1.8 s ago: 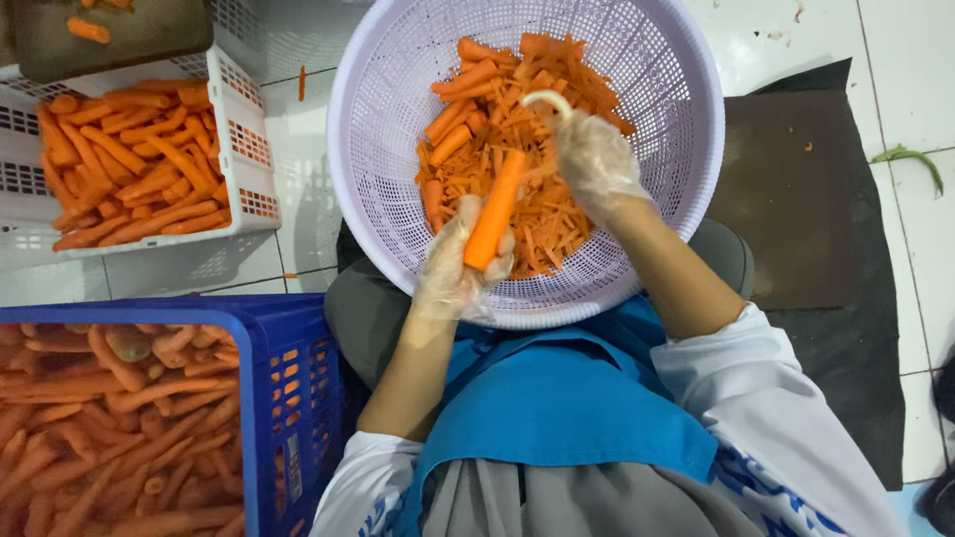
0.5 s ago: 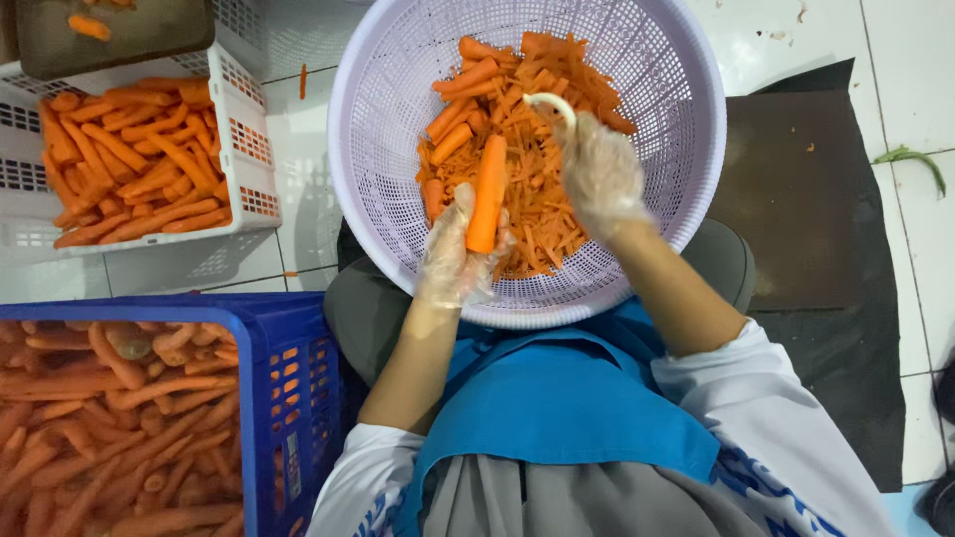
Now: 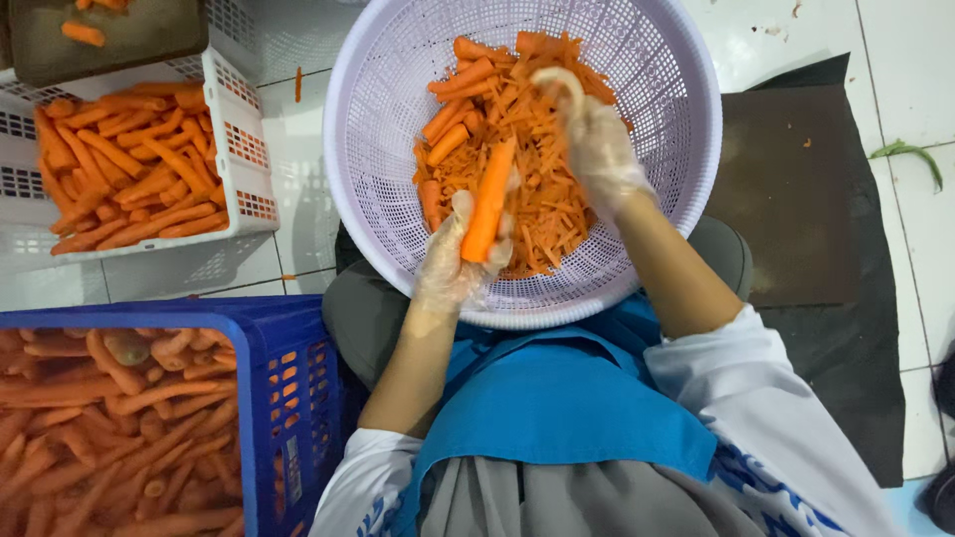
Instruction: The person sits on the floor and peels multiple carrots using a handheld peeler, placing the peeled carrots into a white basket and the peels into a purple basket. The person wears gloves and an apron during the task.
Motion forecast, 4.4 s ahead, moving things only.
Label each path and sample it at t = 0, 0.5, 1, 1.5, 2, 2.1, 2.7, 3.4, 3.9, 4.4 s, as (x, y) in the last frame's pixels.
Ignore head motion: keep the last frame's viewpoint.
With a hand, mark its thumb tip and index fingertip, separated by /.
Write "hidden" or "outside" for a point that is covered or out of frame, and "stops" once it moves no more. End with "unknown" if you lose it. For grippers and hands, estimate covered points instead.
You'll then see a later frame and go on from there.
white handheld peeler: (567, 87) (577, 101) (513, 162) (504, 173) (572, 96) (593, 95) (584, 100) (577, 95) (502, 188) (504, 187)
long thick carrot: (488, 200) (488, 206) (480, 214) (483, 206) (507, 211) (471, 204) (68, 165) stops
short tapered carrot: (446, 145) (446, 145) (446, 145) (446, 145) (446, 145) (446, 145) (446, 145) (497, 106) (505, 182) (497, 187)
left hand: (451, 199)/(506, 193) (465, 194)/(506, 196) (457, 199)/(495, 199) (463, 200)/(488, 200) (525, 241)/(506, 206) (493, 224)/(481, 203) (374, 62)/(370, 61) (492, 119)/(473, 86) (477, 180)/(508, 174) (463, 186)/(504, 188)
right hand: (562, 116)/(567, 133) (572, 119)/(577, 127) (516, 168)/(544, 176) (500, 184)/(534, 186) (560, 128)/(573, 130) (577, 130)/(572, 128) (566, 135)/(564, 141) (545, 128)/(547, 124) (517, 190)/(530, 194) (518, 189)/(531, 189)

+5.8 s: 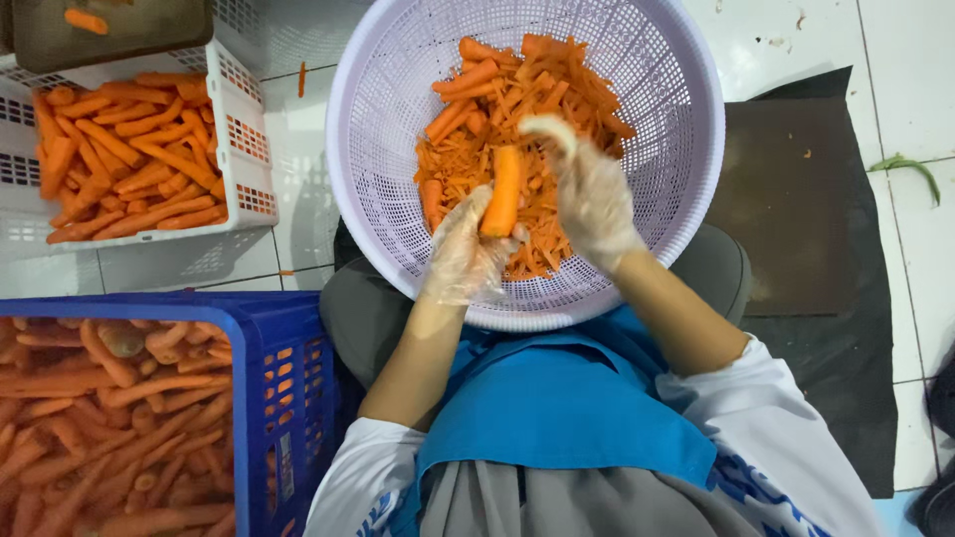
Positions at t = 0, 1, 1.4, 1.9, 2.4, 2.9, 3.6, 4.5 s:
white handheld peeler: (557, 131) (581, 106) (528, 164) (559, 122) (572, 119) (545, 181) (574, 109) (512, 188)
left hand: (478, 190)/(499, 184) (470, 194)/(510, 195) (476, 191)/(506, 188) (479, 197)/(514, 187) (466, 194)/(509, 189) (479, 177)/(493, 154) (469, 183)/(509, 188) (468, 178)/(506, 191)
right hand: (565, 152)/(561, 164) (575, 131)/(569, 155) (537, 173)/(552, 173) (547, 144)/(564, 159) (563, 142)/(555, 159) (525, 198)/(517, 184) (561, 138)/(569, 142) (523, 182)/(522, 180)

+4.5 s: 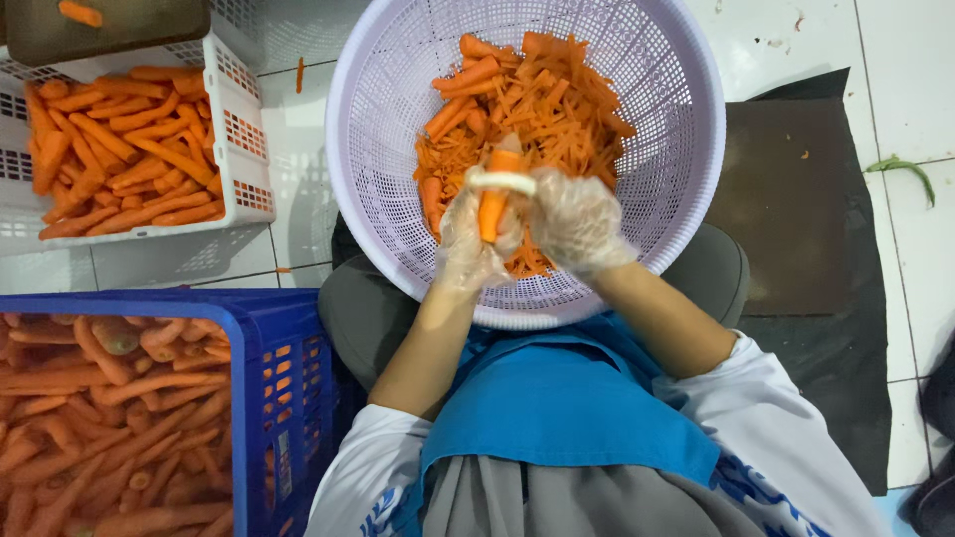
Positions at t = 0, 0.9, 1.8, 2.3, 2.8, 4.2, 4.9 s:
white handheld peeler: (512, 183) (542, 139) (559, 115) (537, 128) (514, 173) (540, 145) (598, 130)
short tapered carrot: (497, 194) (495, 191) (506, 204) (505, 203) (498, 205) (473, 181) (84, 150)
left hand: (468, 173)/(506, 187) (474, 175)/(499, 147) (480, 172)/(517, 157) (472, 169)/(519, 169) (473, 173)/(506, 168) (486, 162)/(482, 157) (454, 54)/(442, 41)
right hand: (524, 178)/(522, 176) (550, 147)/(556, 159) (564, 132)/(578, 153) (546, 149)/(564, 173) (522, 186)/(546, 191) (517, 197)/(525, 187) (572, 165)/(565, 170)

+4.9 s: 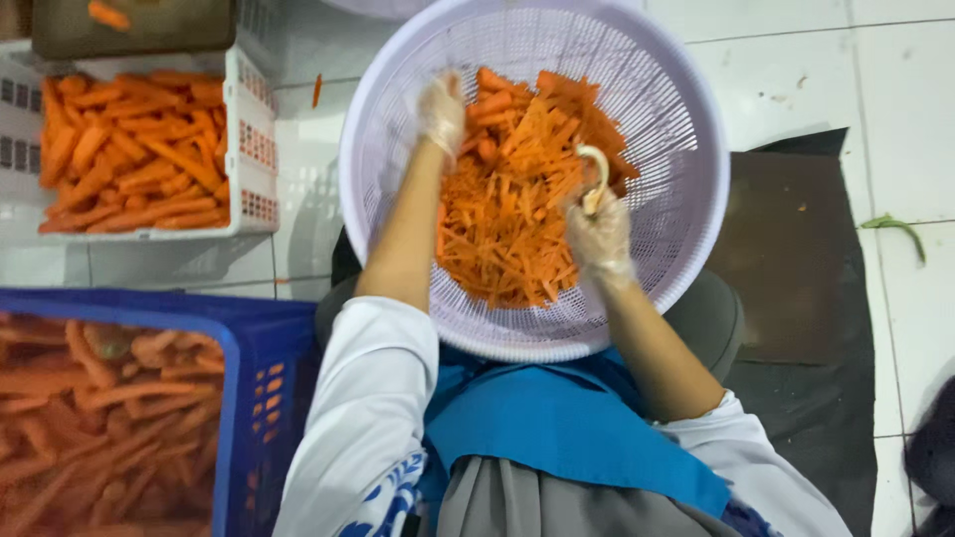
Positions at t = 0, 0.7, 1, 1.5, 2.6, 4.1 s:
white handheld peeler: (597, 170) (594, 165) (535, 194) (515, 224) (574, 150) (502, 224)
slender carrot: (489, 104) (539, 171) (525, 204) (514, 250) (500, 231) (502, 237)
left hand: (460, 85)/(448, 72) (519, 187)/(531, 160) (501, 212)/(514, 203) (492, 225)/(511, 224) (468, 216)/(490, 216) (467, 221)/(506, 213)
right hand: (571, 201)/(564, 205) (548, 188)/(548, 185) (537, 223)/(525, 212) (525, 234)/(539, 227) (571, 168)/(568, 178) (520, 225)/(534, 226)

